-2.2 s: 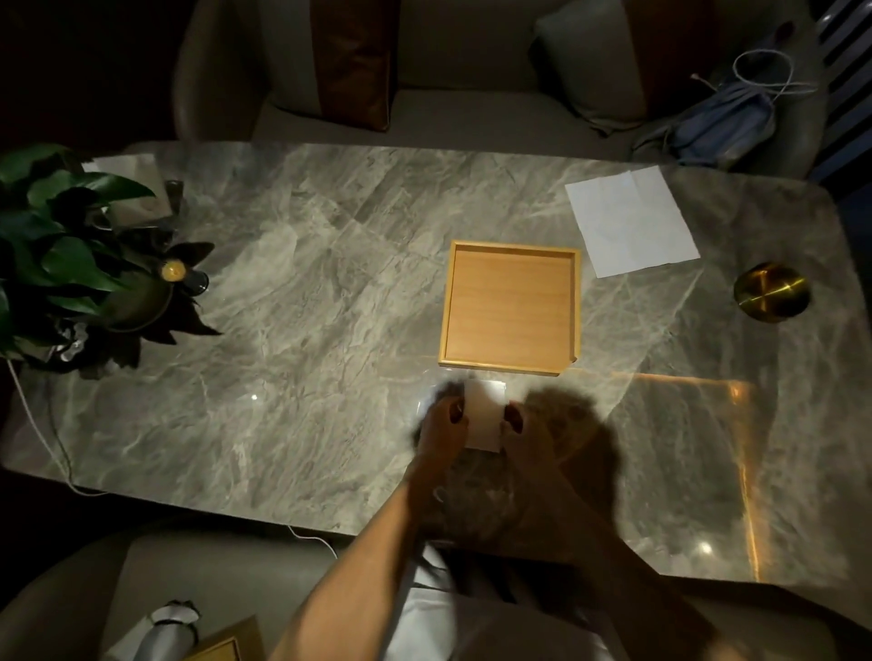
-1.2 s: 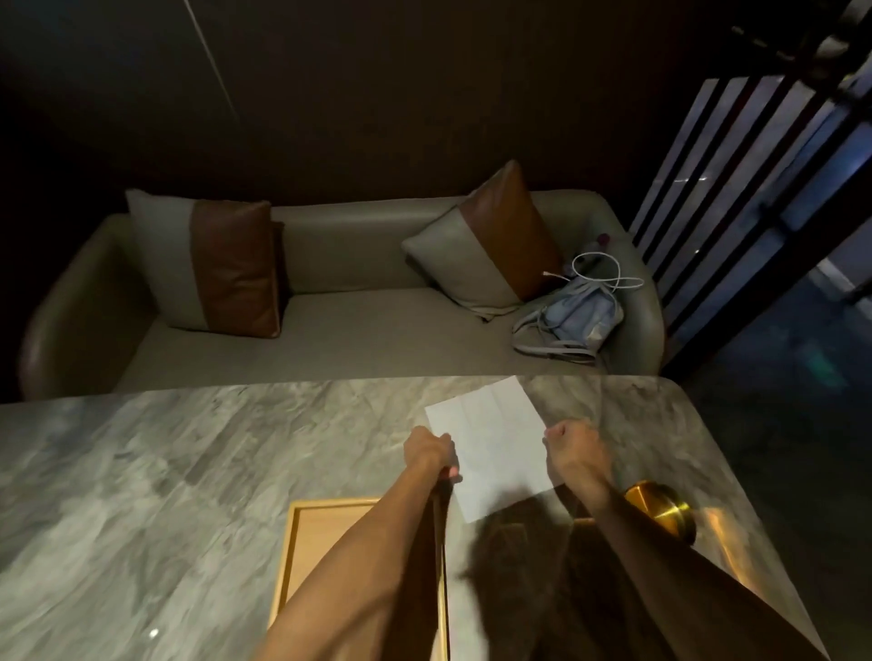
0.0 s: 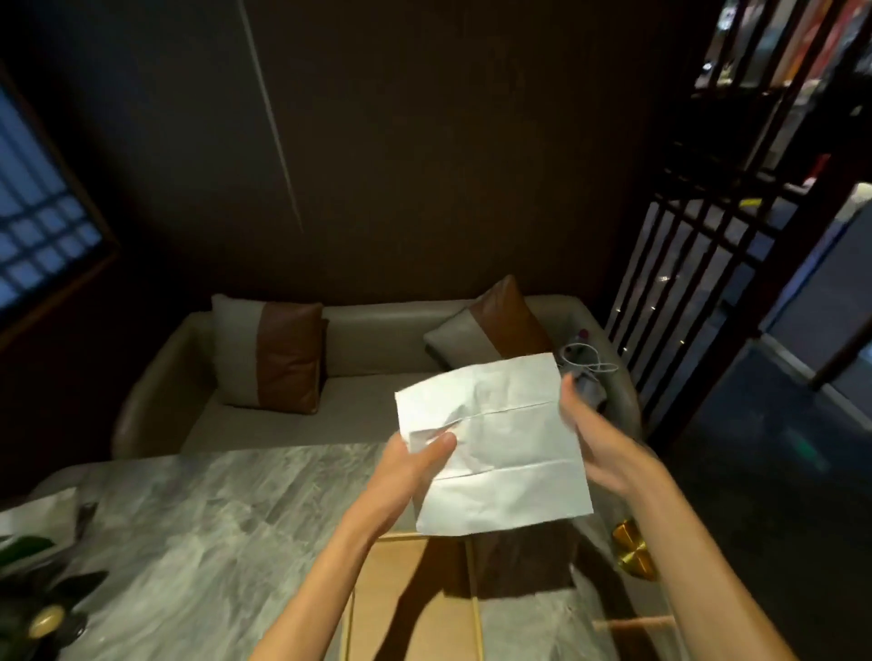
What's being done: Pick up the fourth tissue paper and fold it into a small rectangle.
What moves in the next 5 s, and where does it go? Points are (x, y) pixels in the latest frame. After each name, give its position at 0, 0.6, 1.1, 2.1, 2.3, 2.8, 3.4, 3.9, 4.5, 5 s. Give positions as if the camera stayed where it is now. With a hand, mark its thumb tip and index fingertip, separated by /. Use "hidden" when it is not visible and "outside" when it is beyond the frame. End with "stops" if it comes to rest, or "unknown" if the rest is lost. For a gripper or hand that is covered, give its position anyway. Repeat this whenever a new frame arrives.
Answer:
white tissue paper: (496, 444) (351, 503) (435, 468) (468, 478) (463, 481) (438, 495) (452, 545) (443, 535) (467, 519) (484, 547)
left hand: (457, 431)/(455, 417) (383, 475)/(389, 469) (358, 455)/(404, 457) (362, 447)/(374, 445) (350, 442)/(363, 448) (323, 468)/(357, 472) (424, 495)/(439, 498) (400, 494)/(422, 481) (423, 496)/(424, 463) (415, 511)/(437, 473)
right hand: (547, 382)/(525, 379) (410, 469)/(417, 369) (484, 403)/(481, 394) (534, 428)/(531, 449) (544, 427)/(534, 440) (518, 436)/(497, 440) (477, 476)/(476, 516) (473, 493)/(458, 492) (496, 456)/(480, 437) (485, 477)/(474, 473)

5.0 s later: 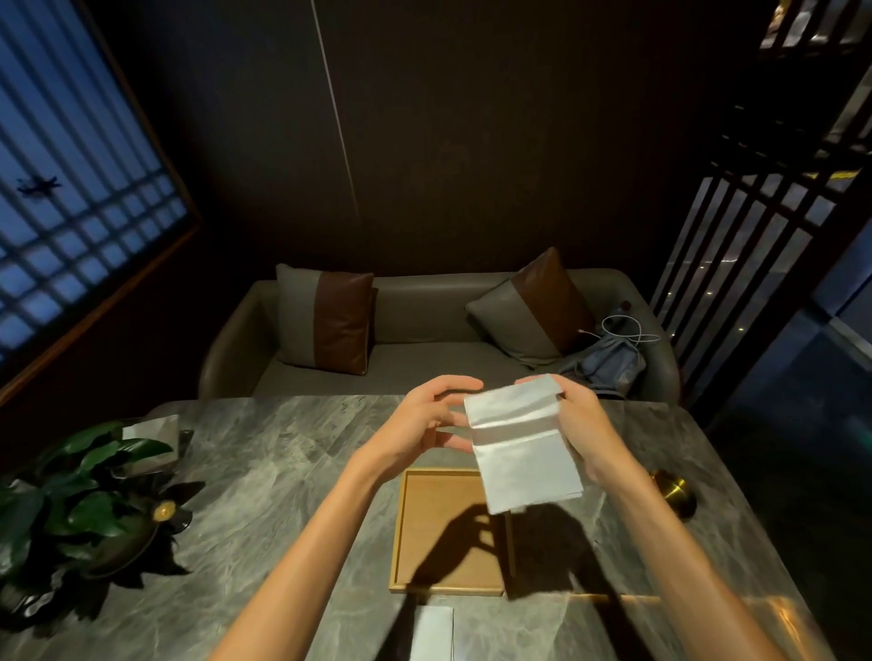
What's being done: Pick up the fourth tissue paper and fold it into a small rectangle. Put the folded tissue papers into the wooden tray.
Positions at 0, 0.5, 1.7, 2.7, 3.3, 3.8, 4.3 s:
white tissue paper: (522, 444) (505, 436) (513, 430) (500, 431) (474, 466) (442, 607) (428, 646)
left hand: (466, 412)/(484, 388) (463, 393)/(468, 402) (460, 383)/(476, 384) (463, 416)/(477, 411) (463, 448)/(466, 452) (425, 603)/(424, 616) (413, 634)/(405, 638)
right hand: (525, 393)/(515, 388) (524, 396)/(525, 430) (532, 394)/(524, 381) (522, 415)/(504, 417) (487, 435)/(477, 385) (460, 609)/(457, 606) (444, 639)/(457, 635)

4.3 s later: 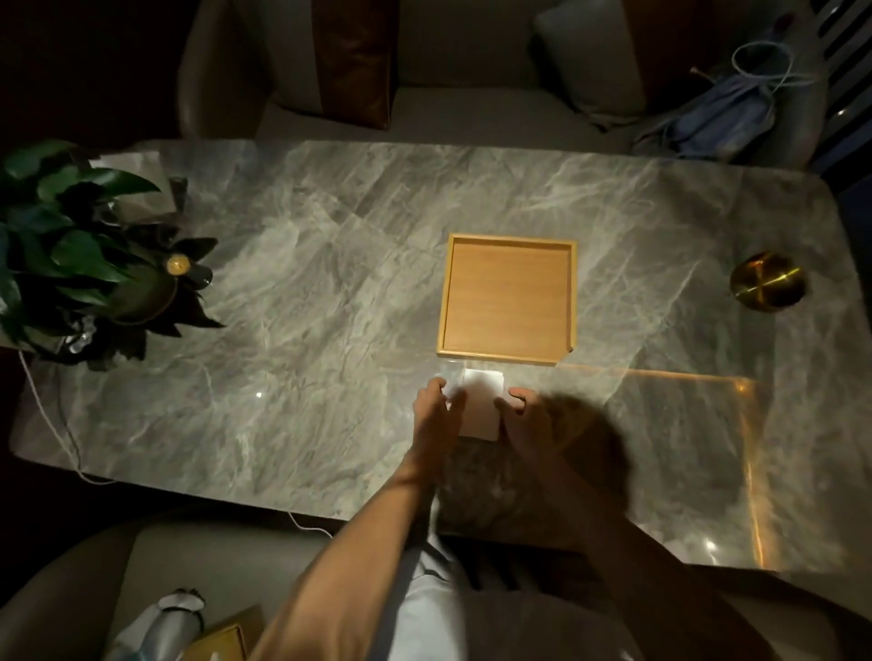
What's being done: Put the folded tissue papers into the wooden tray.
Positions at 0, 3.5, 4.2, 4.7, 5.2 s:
white tissue paper: (481, 403) (509, 290) stops
left hand: (467, 394)/(456, 396) (496, 307)/(501, 288) (494, 307)/(500, 287) (494, 310)/(509, 295) (473, 299)/(475, 293)

